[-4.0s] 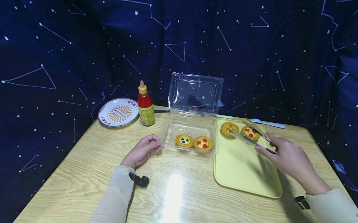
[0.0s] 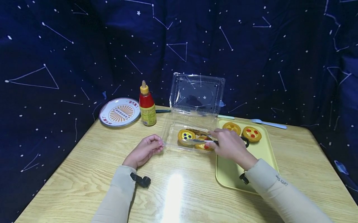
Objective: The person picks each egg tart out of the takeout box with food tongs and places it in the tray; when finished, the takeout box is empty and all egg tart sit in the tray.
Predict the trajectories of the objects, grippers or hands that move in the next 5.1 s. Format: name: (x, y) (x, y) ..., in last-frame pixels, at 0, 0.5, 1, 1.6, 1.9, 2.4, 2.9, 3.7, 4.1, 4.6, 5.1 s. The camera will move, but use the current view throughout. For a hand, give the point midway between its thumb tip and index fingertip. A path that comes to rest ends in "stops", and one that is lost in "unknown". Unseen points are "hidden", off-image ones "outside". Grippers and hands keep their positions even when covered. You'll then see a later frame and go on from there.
metal food tongs with black handle: (208, 139) (213, 137) (222, 138) (240, 142) (252, 146) (259, 153) (255, 153) (253, 146) (247, 144) (235, 141) (225, 141)
egg tart with blueberries: (186, 137) (191, 132) (201, 131) (218, 135) (228, 138) (234, 144) (232, 146) stops
right hand: (210, 138) (216, 135) (228, 137) (246, 142) (256, 146) (262, 152) (259, 153) (258, 147) (250, 144) (239, 142) (229, 141)

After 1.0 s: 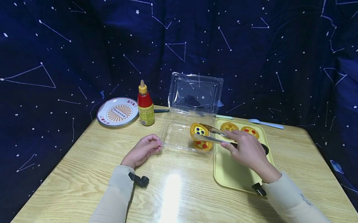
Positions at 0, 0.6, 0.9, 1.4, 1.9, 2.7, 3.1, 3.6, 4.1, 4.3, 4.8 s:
metal food tongs with black handle: (220, 138) (239, 142) (250, 146) (257, 153) (253, 153) (251, 146) (245, 144) (233, 141) (224, 140) (221, 140) (217, 142)
egg tart with blueberries: (199, 131) (216, 135) (226, 138) (233, 144) (230, 146) stops
right hand: (226, 137) (244, 142) (254, 146) (260, 151) (257, 152) (256, 147) (248, 144) (238, 141) (227, 141) (225, 140) (220, 142)

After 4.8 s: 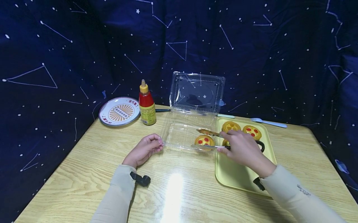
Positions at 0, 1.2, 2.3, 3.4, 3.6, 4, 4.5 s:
metal food tongs with black handle: (218, 141) (214, 139) (218, 135) (257, 145) (265, 149) (276, 156) (275, 158)
egg tart with red berries: (204, 143) (198, 138) (202, 132) (238, 140) (246, 143) (256, 148) (256, 150)
right hand: (222, 142) (217, 139) (221, 136) (262, 147) (270, 151) (281, 156) (280, 158)

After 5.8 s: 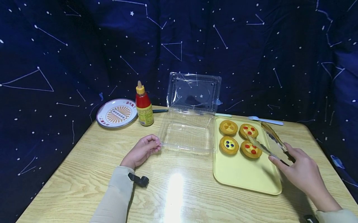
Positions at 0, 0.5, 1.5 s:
metal food tongs with black handle: (277, 149) (292, 144) (288, 150)
right hand: (281, 149) (292, 145) (292, 145)

